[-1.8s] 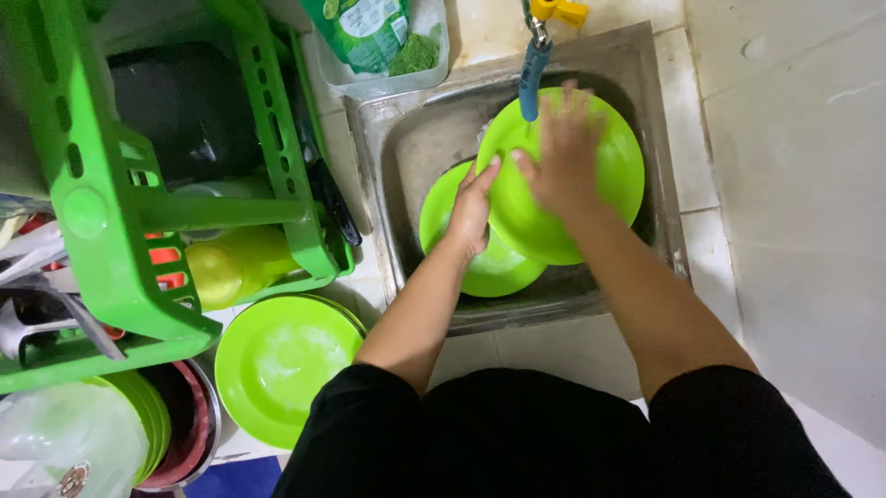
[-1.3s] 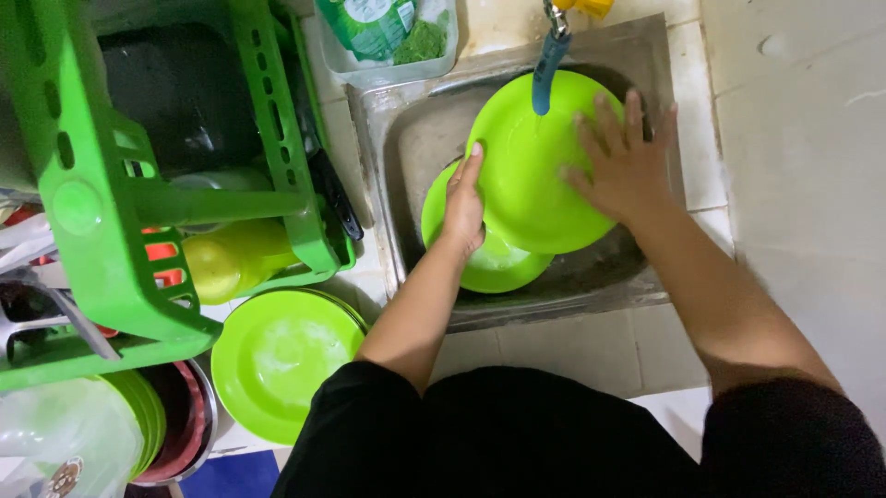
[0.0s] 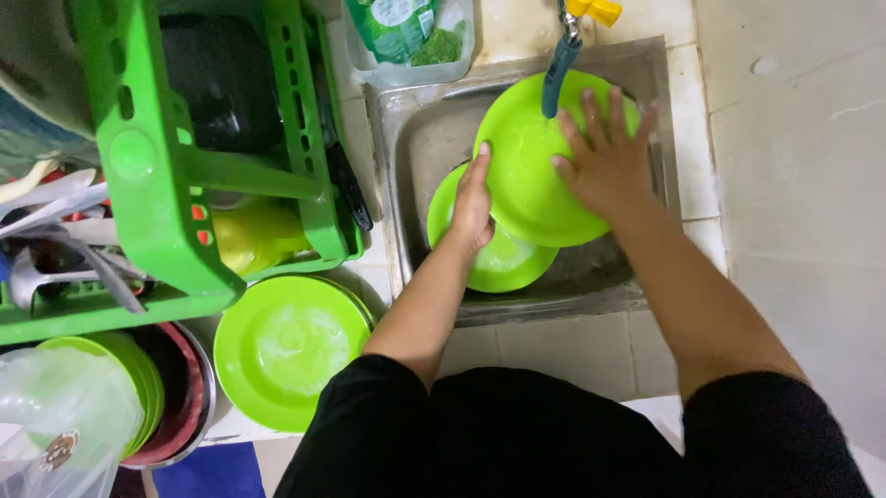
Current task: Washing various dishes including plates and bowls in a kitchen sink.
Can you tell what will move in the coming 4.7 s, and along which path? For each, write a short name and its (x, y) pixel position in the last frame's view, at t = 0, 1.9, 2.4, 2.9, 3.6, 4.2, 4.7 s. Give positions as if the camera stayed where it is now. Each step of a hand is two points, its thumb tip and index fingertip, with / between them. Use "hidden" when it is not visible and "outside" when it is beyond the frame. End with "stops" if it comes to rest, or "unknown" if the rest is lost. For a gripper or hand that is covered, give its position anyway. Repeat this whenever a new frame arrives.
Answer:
green plastic plate: (493, 231) (493, 231) (493, 231) (493, 231) (498, 222) (511, 197) (561, 159)

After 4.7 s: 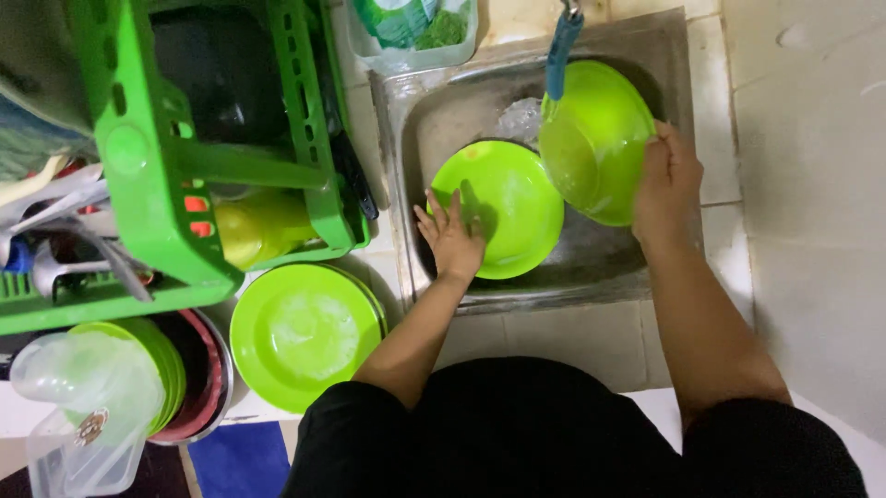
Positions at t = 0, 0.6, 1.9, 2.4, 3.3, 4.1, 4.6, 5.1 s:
green plastic plate: (598, 142) (583, 138) (576, 118) (554, 107) (562, 132) (557, 134) (603, 159) (577, 150)
left hand: (477, 224)/(456, 188) (510, 103)/(524, 110) (510, 78)/(537, 86) (473, 86)/(503, 87) (494, 95)/(516, 101) (475, 105)/(500, 108) (546, 105)/(546, 127) (530, 128)/(535, 121)
right hand: (656, 142)/(638, 127) (675, 136)/(657, 126) (551, 102)/(546, 70) (573, 153)/(594, 109) (536, 96)/(544, 66) (528, 104)/(555, 64) (614, 132)/(655, 91) (586, 203)/(590, 183)

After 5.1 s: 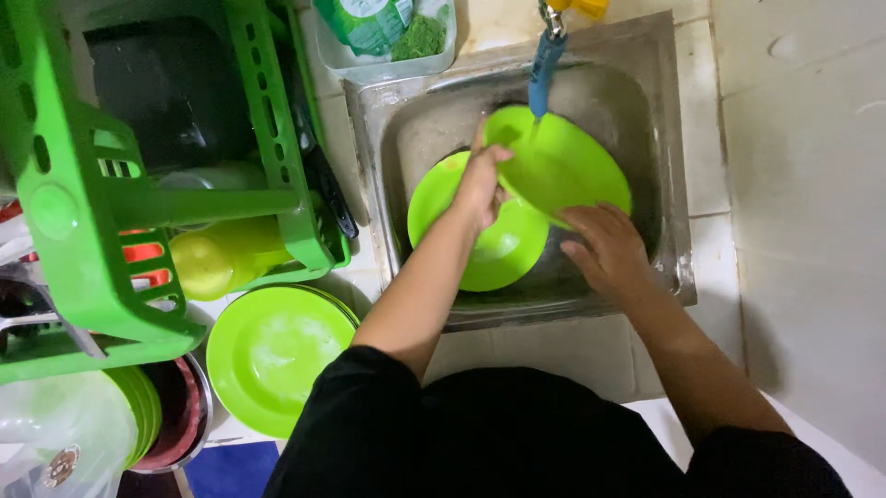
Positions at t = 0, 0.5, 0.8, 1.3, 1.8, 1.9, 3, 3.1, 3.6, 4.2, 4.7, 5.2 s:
green plastic plate: (558, 169) (554, 180) (538, 177) (549, 162) (566, 171) (562, 171) (537, 163) (532, 164) (548, 159) (547, 163) (561, 173) (572, 192)
left hand: (510, 148)/(516, 137) (493, 192)/(497, 142) (471, 178)/(491, 156) (568, 191)/(552, 140) (520, 146)/(489, 103) (492, 128)/(459, 109) (445, 144)/(471, 146) (443, 145)/(470, 148) (452, 142)/(478, 144) (451, 144)/(478, 147) (462, 145)/(491, 153) (486, 132)/(514, 147)
right hand: (567, 227)/(571, 206) (496, 147)/(518, 94) (556, 126)/(567, 90) (610, 157)/(606, 154) (625, 179)/(616, 174) (621, 174)/(613, 167) (507, 221)/(491, 179) (543, 222)/(525, 182) (498, 220)/(485, 171) (493, 221)/(478, 176) (502, 172)/(505, 116) (587, 254)/(570, 231)

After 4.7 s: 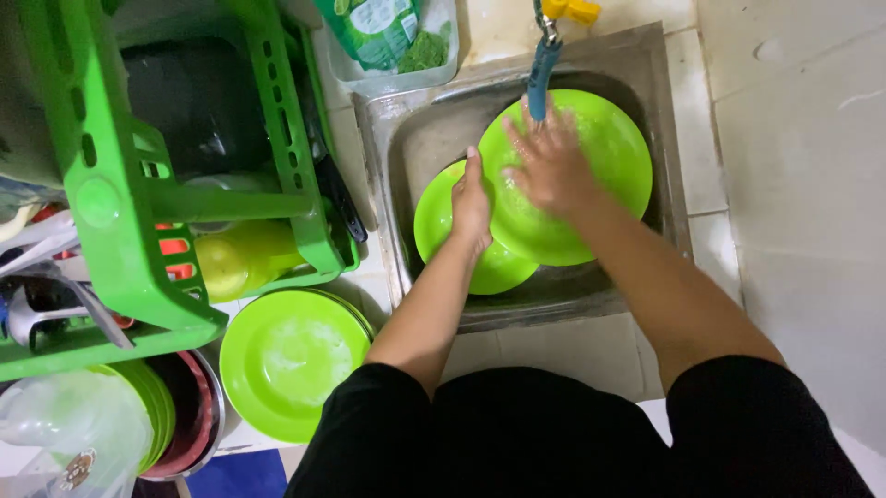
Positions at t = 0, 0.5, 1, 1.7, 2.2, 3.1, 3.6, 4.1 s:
green plastic plate: (565, 177) (575, 194) (539, 165) (552, 148) (529, 159) (531, 158) (504, 161) (553, 196)
left hand: (469, 150)/(496, 159) (491, 138)/(518, 153) (594, 138)/(584, 97) (580, 186)/(593, 135) (457, 138)/(472, 150) (450, 134)/(473, 139) (418, 161)/(445, 157) (475, 207)/(478, 194)
right hand: (507, 176)/(510, 122) (591, 254)/(574, 231) (610, 143)/(599, 138) (635, 129)/(622, 126) (590, 107)/(583, 101) (497, 131)/(497, 108) (549, 149)/(562, 108) (563, 160)/(590, 111)

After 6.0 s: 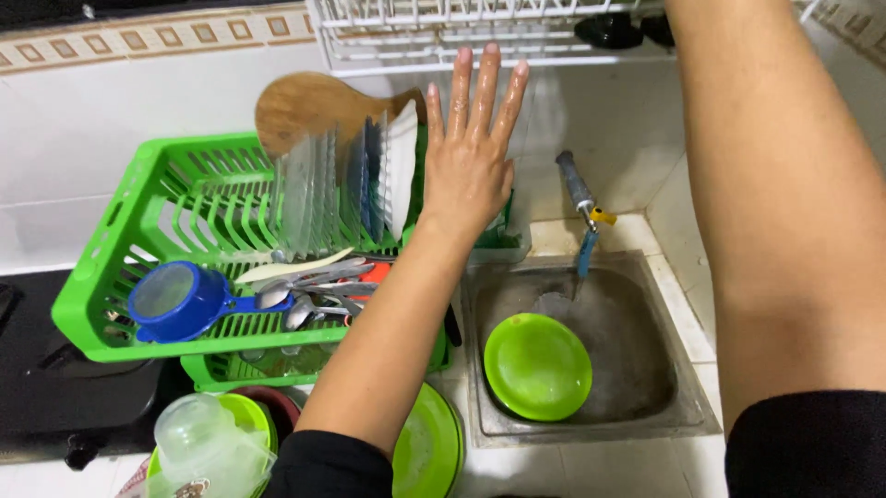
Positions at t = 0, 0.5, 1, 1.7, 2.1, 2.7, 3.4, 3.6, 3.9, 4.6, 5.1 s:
green plastic plate: (537, 367) (540, 351) (544, 336) (554, 294) (562, 296) (577, 295) (579, 289) (578, 285) (577, 288) (586, 293) (588, 293)

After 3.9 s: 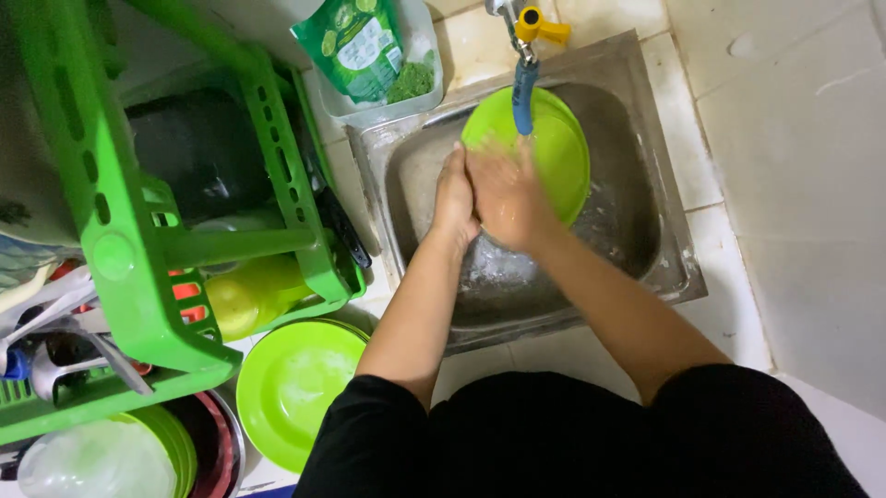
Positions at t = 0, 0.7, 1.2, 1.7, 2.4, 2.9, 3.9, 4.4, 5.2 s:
green plastic plate: (526, 166) (542, 170) (544, 175) (589, 172) (553, 192) (551, 174) (536, 182) (518, 173) (529, 187)
left hand: (454, 144)/(481, 141) (462, 159)/(479, 153) (467, 143)/(488, 149) (517, 136)/(546, 145) (491, 209)/(493, 171) (488, 168)/(467, 145) (477, 160)/(489, 158) (435, 164)/(467, 164) (444, 169)/(474, 174)
right hand: (484, 188)/(477, 164) (488, 151)/(499, 118) (504, 162)/(515, 115) (580, 201)/(596, 189) (492, 170)/(489, 120) (604, 145)/(597, 145) (563, 165)/(595, 123) (525, 252)/(500, 223) (541, 197)/(539, 147)

